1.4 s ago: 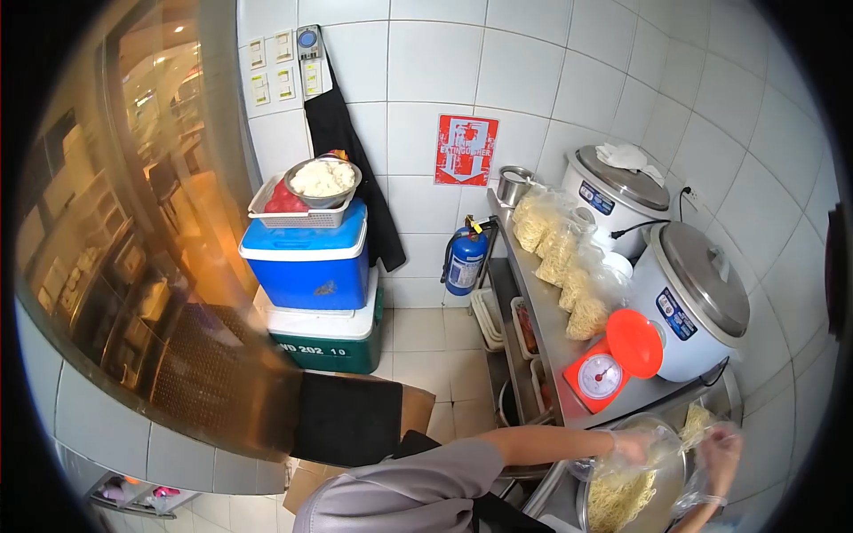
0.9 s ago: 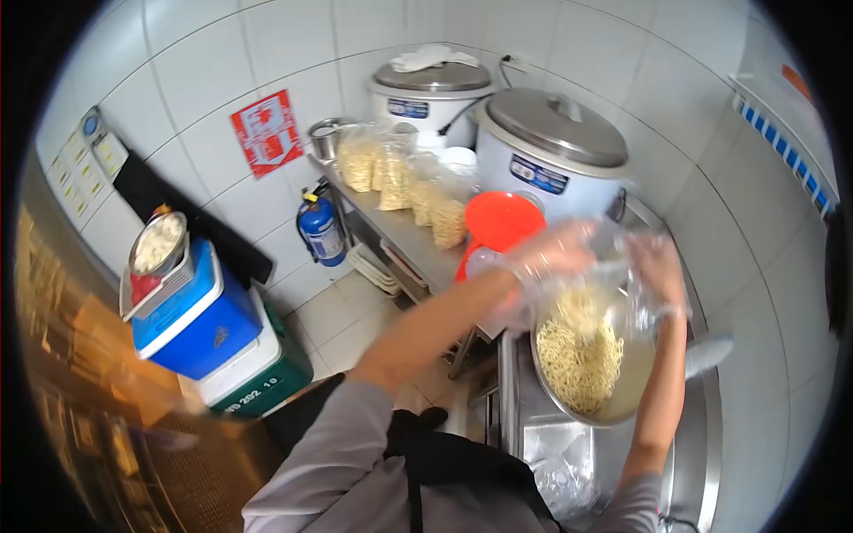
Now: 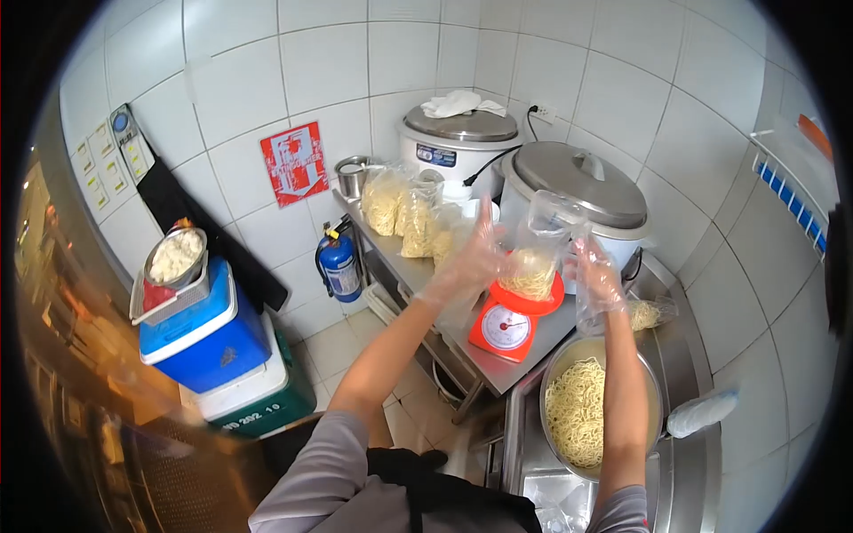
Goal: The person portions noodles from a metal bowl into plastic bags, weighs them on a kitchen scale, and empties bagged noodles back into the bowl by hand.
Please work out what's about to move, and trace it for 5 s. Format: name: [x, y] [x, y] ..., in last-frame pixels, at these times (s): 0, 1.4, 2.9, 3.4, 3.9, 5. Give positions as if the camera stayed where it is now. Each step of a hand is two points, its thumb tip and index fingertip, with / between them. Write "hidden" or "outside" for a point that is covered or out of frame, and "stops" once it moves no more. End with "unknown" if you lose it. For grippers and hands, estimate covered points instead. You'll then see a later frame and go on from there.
clear plastic bag of noodles: [534, 260] [532, 263] hidden hidden [517, 272] [553, 272]
left hand: [526, 267]/[485, 196] [534, 295]/[509, 238] unknown
right hand: [577, 244]/[581, 236] [659, 328]/[662, 317] unknown

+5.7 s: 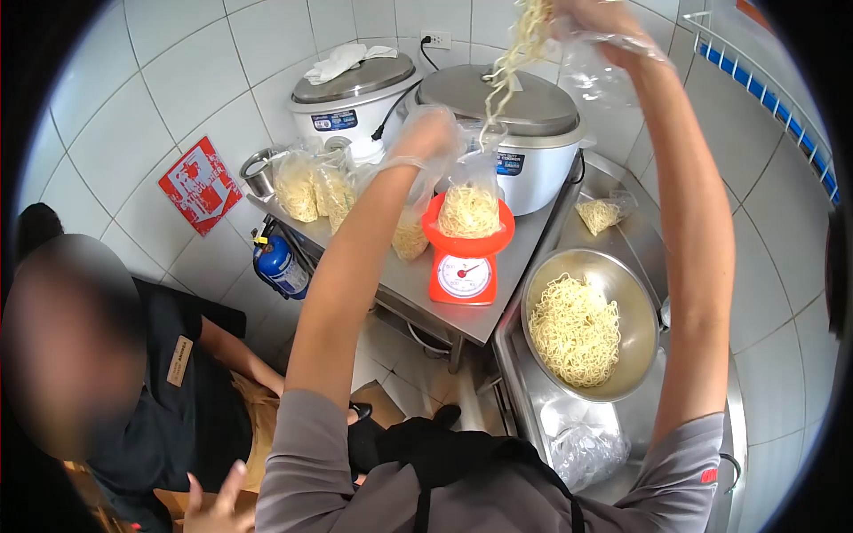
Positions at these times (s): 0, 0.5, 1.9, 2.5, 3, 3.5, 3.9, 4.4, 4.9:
clear plastic bag of noodles: [471, 200] [468, 197] [480, 193] [489, 191] stops
handful of yellow noodles: [525, 37] [473, 138] hidden hidden hidden hidden hidden hidden hidden
handful of yellow noodles: hidden hidden hidden hidden hidden hidden [603, 236] [601, 41] outside
left hand: [455, 141]/[447, 137] [451, 145]/[454, 137] [452, 141]/[448, 121] [452, 138]/[446, 112] [465, 155]/[462, 126] [517, 209]/[519, 178] [482, 212]/[485, 182] [572, 226]/[552, 179] [501, 60]/[501, 78]
right hand: outside/[548, 14] [488, 128]/[484, 124] [562, 170]/[563, 174] [573, 317]/[574, 314] [632, 265]/[634, 260] [559, 316]/[559, 306] [615, 241]/[611, 228] [628, 27]/[614, 15] outside

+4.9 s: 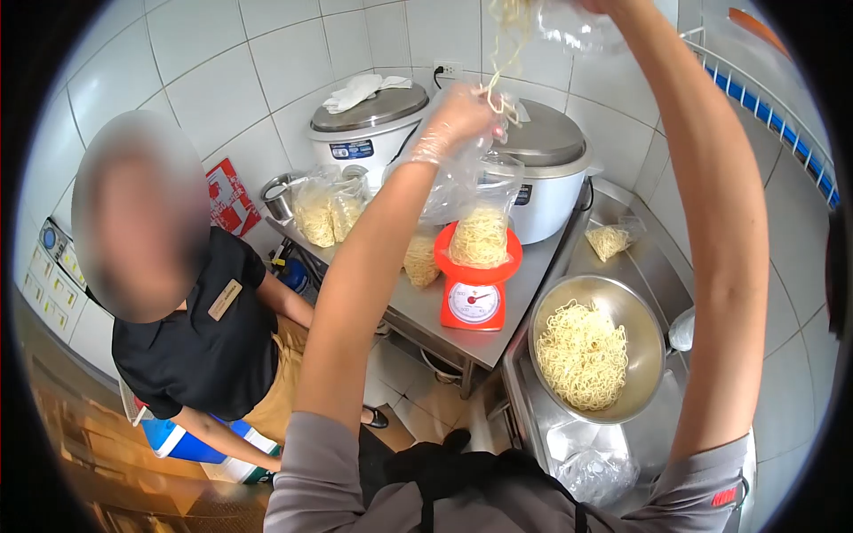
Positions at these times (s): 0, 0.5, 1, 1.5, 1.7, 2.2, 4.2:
handful of yellow noodles: [507, 29] [480, 149] [481, 176] hidden hidden hidden hidden
left hand: [504, 97]/[504, 114] [457, 153]/[461, 149] [461, 168]/[457, 162] [459, 174]/[461, 152] [452, 182]/[462, 166] [459, 200]/[471, 177] [476, 183]/[476, 160]
right hand: outside [486, 140]/[485, 128] [491, 165]/[487, 160] [496, 163]/[491, 156] [491, 158]/[488, 150] [491, 161]/[490, 156] [670, 12]/[674, 28]

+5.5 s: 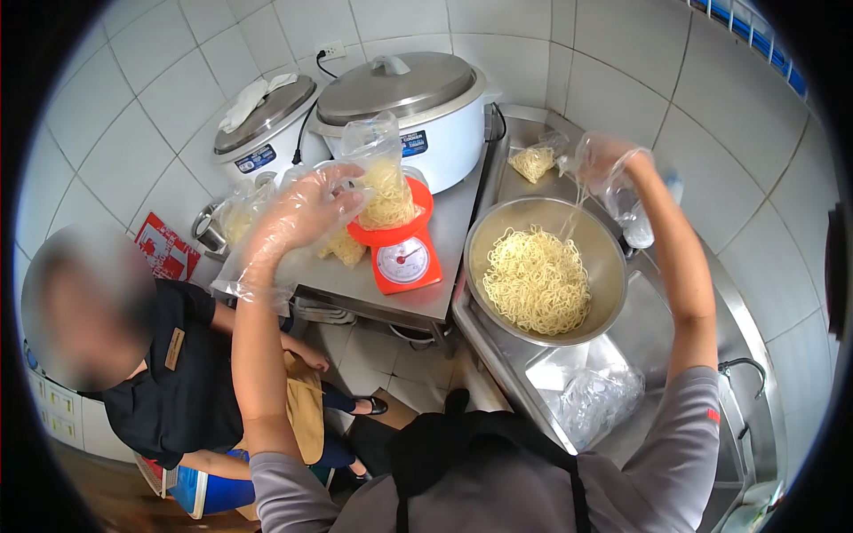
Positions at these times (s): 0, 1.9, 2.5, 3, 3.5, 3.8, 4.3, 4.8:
few strands of yellow noodles: [577, 200] [358, 86] hidden hidden hidden hidden hidden hidden
left hand: [356, 195]/[352, 175] [384, 265]/[387, 254] [347, 268]/[350, 249] [339, 277]/[344, 259] [349, 279]/[349, 271] [352, 308]/[353, 299] [401, 359]/[403, 351] [409, 371]/[410, 361]
right hand: [584, 170]/[591, 171] [360, 25]/[363, 23] [381, 91]/[384, 88] [368, 84]/[364, 82] [377, 154]/[372, 142] [412, 142]/[422, 138] [540, 274]/[547, 266] [556, 251]/[558, 248]

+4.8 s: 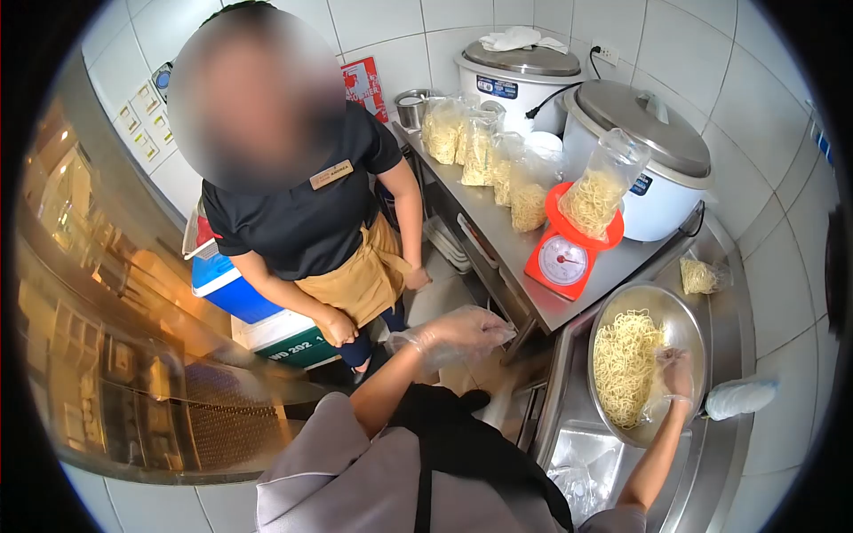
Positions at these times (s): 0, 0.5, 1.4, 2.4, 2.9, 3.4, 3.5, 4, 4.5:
left hand: [506, 345]/[508, 339] [493, 348]/[498, 339] [405, 354]/[410, 347] [422, 366]/[425, 358] [412, 364]/[418, 352] [430, 349]/[438, 338] [432, 357]/[439, 344] [407, 356]/[409, 342] [407, 345]/[413, 334]
right hand: [664, 359]/[666, 358] [683, 340]/[682, 344] [628, 331]/[635, 330] [536, 313]/[543, 308] [533, 311]/[538, 306] [535, 310]/[540, 305] [538, 311]/[542, 305] [541, 309]/[544, 302] [547, 308]/[550, 300]

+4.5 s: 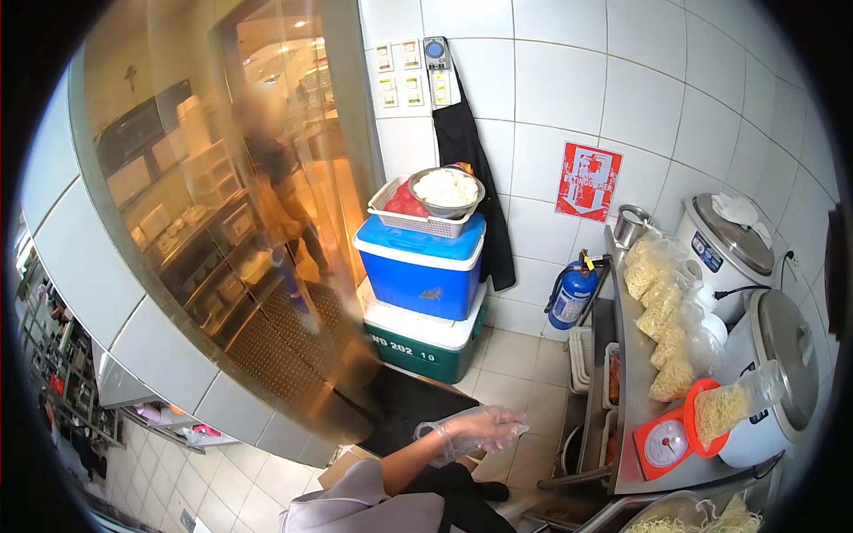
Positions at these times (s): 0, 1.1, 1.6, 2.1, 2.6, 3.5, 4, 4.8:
clear plastic bag of noodles: [732, 405] [732, 405] [732, 405] [722, 408] [760, 480] hidden hidden hidden
left hand: [515, 430]/[522, 423] [584, 472]/[586, 471] [665, 393]/[670, 380] [741, 383]/[754, 368] unknown
right hand: [630, 474]/[636, 469] outside outside [746, 425]/[762, 398] unknown

